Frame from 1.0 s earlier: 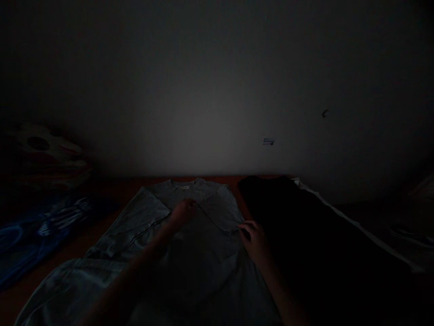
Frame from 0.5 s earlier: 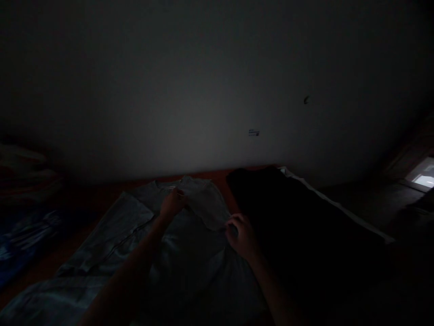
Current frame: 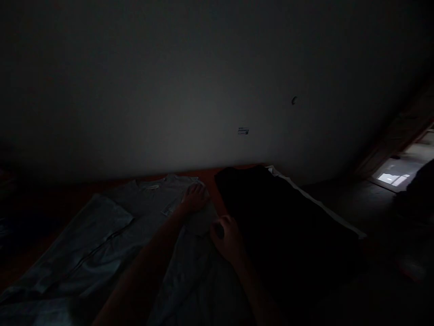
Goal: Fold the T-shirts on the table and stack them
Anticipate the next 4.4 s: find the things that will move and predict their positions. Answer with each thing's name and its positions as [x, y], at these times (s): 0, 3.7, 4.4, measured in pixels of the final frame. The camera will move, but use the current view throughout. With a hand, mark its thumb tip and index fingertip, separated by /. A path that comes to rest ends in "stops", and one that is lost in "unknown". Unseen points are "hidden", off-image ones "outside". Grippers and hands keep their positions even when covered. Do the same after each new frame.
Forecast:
grey T-shirt: [139, 246] [153, 291] [141, 286]
right hand: [214, 228]/[213, 225] [219, 220]/[224, 221] [210, 192]/[215, 187]

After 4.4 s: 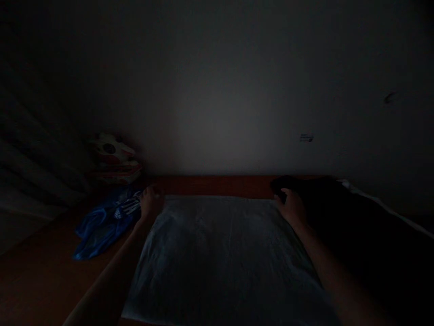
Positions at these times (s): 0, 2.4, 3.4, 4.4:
grey T-shirt: [220, 258] hidden hidden [292, 227]
left hand: [165, 191]/[162, 186] [245, 161]/[245, 160] [216, 224]/[219, 222] [205, 224]/[208, 223]
right hand: [275, 195]/[277, 191] [378, 240]/[374, 241] unknown

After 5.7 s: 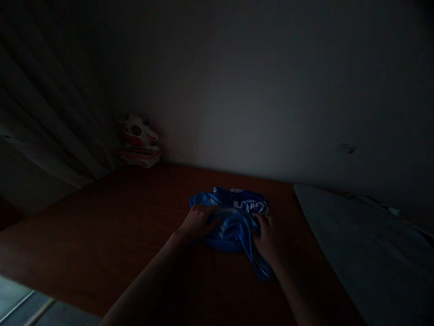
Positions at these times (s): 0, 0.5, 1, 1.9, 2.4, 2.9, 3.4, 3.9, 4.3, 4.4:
blue marathon T-shirt: [234, 225] [227, 239] [224, 256] [222, 262] [220, 262] [221, 262] [222, 255] [221, 251] [217, 245] [216, 246]
left hand: [219, 219]/[218, 210] [203, 216]/[207, 209] [215, 215]/[208, 209] [207, 207]/[204, 210] [208, 218]/[212, 212] [202, 206]/[204, 202] [193, 195]/[194, 196] [191, 191]/[194, 195] [194, 200]/[197, 196] [195, 204]/[198, 201]
right hand: [249, 225]/[253, 215] [258, 219]/[257, 241] [255, 221]/[259, 232] [263, 219]/[267, 227] [260, 219]/[258, 218] [256, 227]/[258, 213] [282, 213]/[279, 218] [288, 214]/[286, 211] [296, 216]/[295, 210] [289, 216]/[286, 211]

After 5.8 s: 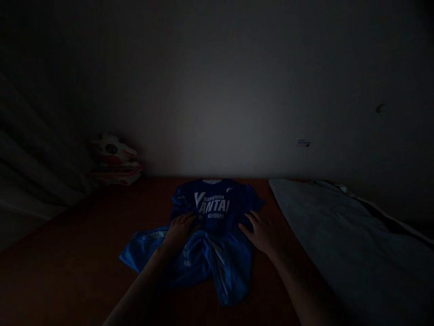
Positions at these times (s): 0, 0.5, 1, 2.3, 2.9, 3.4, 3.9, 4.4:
blue marathon T-shirt: [207, 235] [206, 229] [211, 225] [213, 255] [212, 250] [218, 261] [218, 264] [215, 263]
left hand: [197, 225]/[197, 217] [179, 225]/[181, 213] [190, 244]/[191, 230] [148, 292]/[159, 254] [126, 288]/[140, 272] [158, 238]/[162, 237] [163, 259]/[166, 246] [178, 253]/[180, 241]
right hand: [241, 223]/[244, 214] [259, 218]/[259, 216] [263, 211]/[262, 214] [290, 284]/[279, 257] [299, 275]/[290, 272] [288, 236]/[283, 244] [279, 270]/[277, 252] [254, 240]/[253, 244]

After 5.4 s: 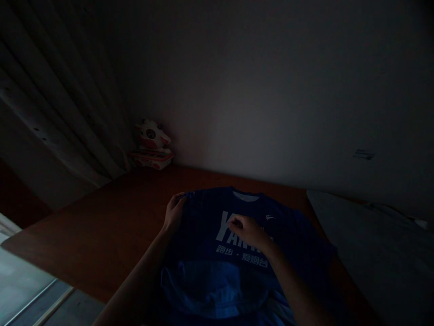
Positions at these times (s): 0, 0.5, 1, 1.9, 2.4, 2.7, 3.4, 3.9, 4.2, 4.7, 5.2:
left hand: [186, 194]/[186, 194] [213, 238]/[219, 213] [211, 224]/[213, 216] [219, 208]/[221, 201] [233, 216]/[232, 206] [234, 216]/[231, 206] [235, 218]/[233, 207] [242, 221]/[247, 213] [250, 236]/[263, 228] [252, 237]/[262, 229] [248, 228]/[252, 218]
right hand: [228, 224]/[228, 228] [226, 204]/[224, 200] [229, 209]/[227, 206] [236, 212]/[238, 202] [246, 206]/[248, 202] [263, 204]/[262, 203] [287, 225]/[286, 209] [300, 249]/[299, 241] [311, 260]/[303, 248] [306, 254]/[305, 238] [294, 257]/[290, 244]

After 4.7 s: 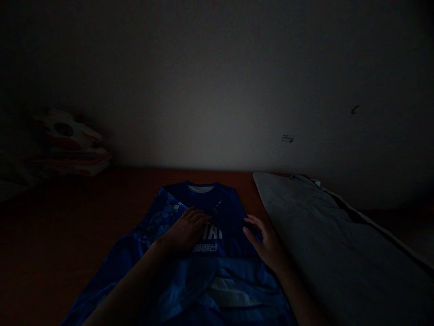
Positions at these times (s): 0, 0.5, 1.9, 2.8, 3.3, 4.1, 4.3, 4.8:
blue marathon T-shirt: [195, 259] [197, 259] [199, 253] [199, 264] [196, 266] [196, 232] [194, 274] [192, 276]
left hand: [202, 229]/[212, 219] [200, 221]/[204, 210] [127, 277]/[140, 255] outside/[105, 309] [62, 304]/[72, 315] [130, 240]/[128, 244] [108, 265]/[107, 269] [135, 214]/[131, 210]
right hand: [246, 230]/[247, 217] [239, 236]/[237, 225] [270, 249]/[266, 249] unknown

